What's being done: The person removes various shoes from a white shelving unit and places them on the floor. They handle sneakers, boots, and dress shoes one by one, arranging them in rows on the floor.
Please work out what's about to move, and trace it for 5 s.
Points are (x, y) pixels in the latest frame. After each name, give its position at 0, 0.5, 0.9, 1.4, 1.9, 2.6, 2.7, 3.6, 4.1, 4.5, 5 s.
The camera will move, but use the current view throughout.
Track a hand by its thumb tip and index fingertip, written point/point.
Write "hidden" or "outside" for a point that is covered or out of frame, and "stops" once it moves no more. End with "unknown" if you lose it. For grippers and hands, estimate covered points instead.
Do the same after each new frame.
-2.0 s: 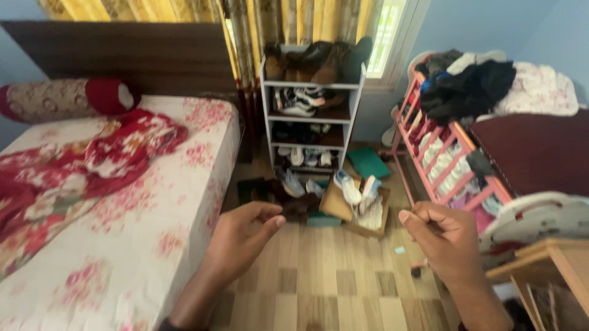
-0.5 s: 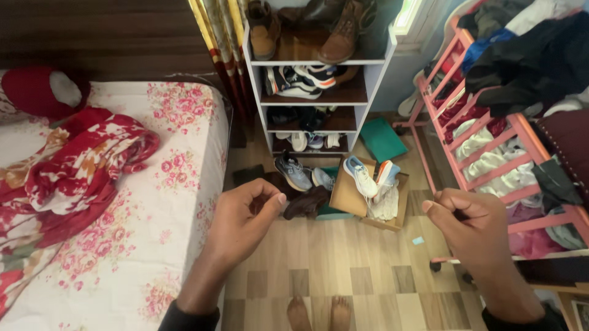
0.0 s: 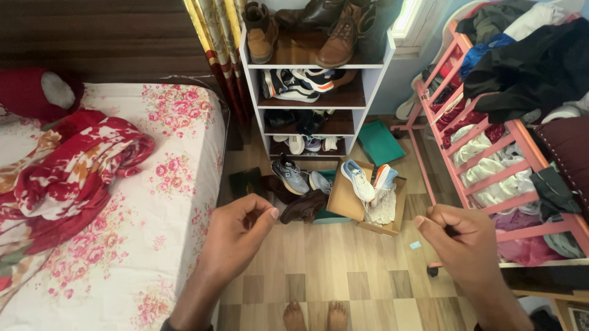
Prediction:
brown cardboard shoebox: (364, 200) (364, 200) (364, 200) (364, 200) (364, 200) (364, 200) (364, 200) (364, 200) (364, 200) (366, 203) (387, 202)
left hand: (275, 211)/(270, 217) (272, 207)/(267, 214) (266, 203)/(261, 209) (260, 201)/(256, 206) (280, 208)/(277, 211) (412, 202)/(404, 205) (431, 202)/(422, 205) (369, 190)/(364, 192) (343, 210)/(340, 210) (336, 225)/(334, 222) (332, 229)/(330, 223)
right hand: (419, 221)/(445, 239) (416, 218)/(439, 240) (419, 224)/(443, 243) (415, 225)/(443, 242) (411, 227)/(437, 247) (509, 243)/(535, 268) (521, 243)/(547, 268) (400, 198)/(412, 205) (344, 219)/(345, 212) (343, 216)/(341, 215) (384, 230)/(381, 232)

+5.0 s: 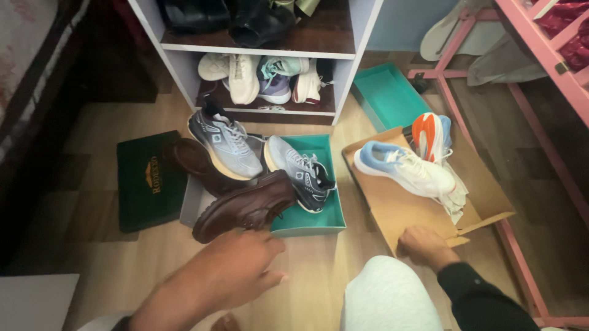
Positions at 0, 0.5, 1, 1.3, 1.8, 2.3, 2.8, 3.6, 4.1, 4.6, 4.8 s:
brown cardboard shoebox: (426, 191) (431, 228) stops
white sneaker with blue heel: (405, 169) (373, 198) (376, 189) (365, 198) (342, 175) (328, 186) (278, 194) outside outside outside outside
white sneaker with blue heel: (432, 139) (432, 139) (432, 139) (432, 139) (445, 183) (446, 189) (435, 145) (85, 322) (95, 319) (128, 299) (128, 299)
dark brown leather ankle shoe: (245, 207) (245, 207) (245, 207) (245, 207) (245, 207) (245, 207) (245, 207) (245, 207) (245, 207) (245, 207) (228, 209)
left hand: (279, 281)/(277, 256) (274, 290)/(264, 266) (297, 257)/(297, 224) (329, 208)/(291, 164) (311, 206)/(322, 199) (291, 232)/(299, 216) (276, 224)/(267, 217) outside outside (172, 297)/(169, 294) (187, 251)/(169, 225)
right hand: (410, 251)/(403, 253) (370, 214)/(382, 192) (389, 223)/(401, 189) (416, 218)/(399, 168) (424, 185)/(461, 169) (433, 185)/(478, 190) (425, 167)/(458, 142) (132, 298)/(101, 316) (128, 294)/(88, 304) (272, 217)/(234, 168) (265, 196)/(246, 175)

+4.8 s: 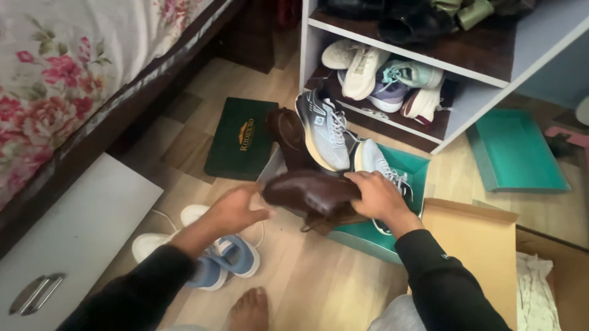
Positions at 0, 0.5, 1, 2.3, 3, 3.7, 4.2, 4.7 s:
dark brown leather ankle shoe: (313, 196) (263, 249) hidden hidden hidden hidden hidden outside
gray-blue running shoe: (379, 173) (379, 173) (379, 182) (211, 202) (73, 292) hidden hidden hidden
gray-blue running shoe: (323, 129) (323, 129) (323, 129) (323, 129) (321, 122) (310, 116) (182, 214) (123, 273)
left hand: (270, 216)/(262, 186) (235, 283)/(243, 238) (260, 296)/(258, 283) (204, 243)/(189, 180) (260, 281)/(258, 282) (259, 279)/(256, 283) (170, 285)/(127, 245) (242, 303)/(237, 283)
right hand: (356, 200)/(346, 171) (317, 198)/(314, 185) (383, 208)/(399, 193) (290, 211)/(280, 188) (314, 162)/(345, 134) (317, 169)/(349, 129) (245, 226)/(218, 177) (199, 238)/(165, 181)

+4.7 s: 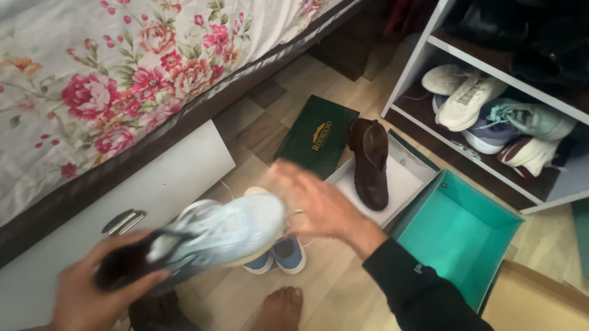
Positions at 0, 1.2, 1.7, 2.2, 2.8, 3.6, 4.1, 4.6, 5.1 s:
dark brown leather ankle shoe: (369, 163) (314, 171) (193, 264) hidden hidden hidden hidden hidden hidden
left hand: (297, 306)/(297, 284) (302, 297)/(301, 290) (208, 286)/(194, 258) (227, 228)/(217, 213) outside unknown
right hand: (288, 233)/(278, 170) (361, 188)/(359, 180) (221, 296)/(207, 290) (366, 237)/(357, 227) outside unknown

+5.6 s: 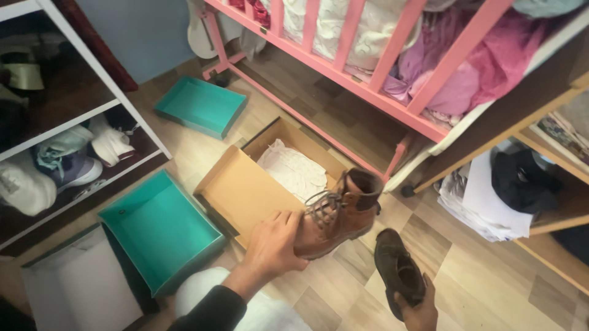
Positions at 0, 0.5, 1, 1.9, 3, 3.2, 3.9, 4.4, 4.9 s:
brown lace-up boot: (336, 216) (376, 212) (377, 235) hidden hidden hidden hidden hidden (307, 279)
dark glossy lace-up boot: (399, 271) (382, 283) stops
black heeled ankle boot: outside outside outside outside outside outside outside (99, 225) (293, 251)
black heeled ankle boot: outside outside outside outside outside outside (31, 144) (270, 212) (350, 264)
left hand: (303, 261)/(301, 213) (318, 238)/(340, 192) (321, 211)/(349, 182) outside outside outside outside (143, 237)/(132, 229) (310, 280)/(313, 274)
right hand: (394, 292)/(425, 272) (402, 265)/(433, 185) (385, 258)/(400, 242) (211, 183)/(222, 154) outside outside (77, 161)/(61, 171) (290, 230)/(284, 216) (347, 287)/(352, 274)

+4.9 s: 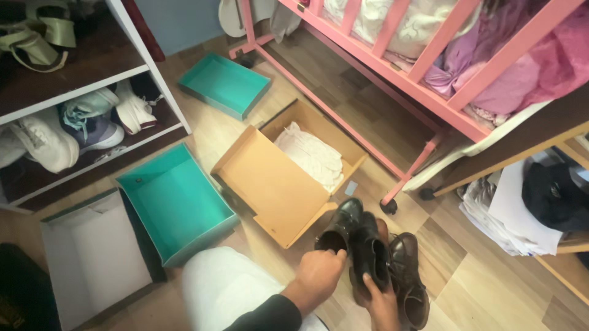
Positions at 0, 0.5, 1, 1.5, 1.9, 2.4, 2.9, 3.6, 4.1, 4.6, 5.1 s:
black heeled ankle boot: (339, 230) (318, 218) stops
black heeled ankle boot: (369, 257) (344, 248) hidden hidden hidden hidden hidden (376, 254) stops
gray sneaker with white sole: outside outside outside outside outside outside (77, 133) (339, 227) (438, 261) (505, 313) outside
pale green heeled sandal: (32, 46) (32, 46) (32, 46) (32, 46) (20, 52) outside (183, 127) (412, 250) (442, 323) (433, 319) (425, 315)
left hand: (334, 266)/(337, 261) (344, 287)/(335, 269) (170, 162)/(163, 148) outside outside outside (44, 184)/(82, 166) (300, 223)/(317, 235) (385, 247)/(405, 267) (444, 300)/(453, 291) (406, 238)/(399, 239)
right hand: (366, 279)/(370, 267) (339, 269)/(355, 255) (275, 208)/(275, 185) (66, 84)/(62, 59) (32, 76)/outside (22, 81)/(13, 57) (187, 144)/(194, 128) (413, 277)/(428, 280) outside (475, 324)/(499, 316) outside

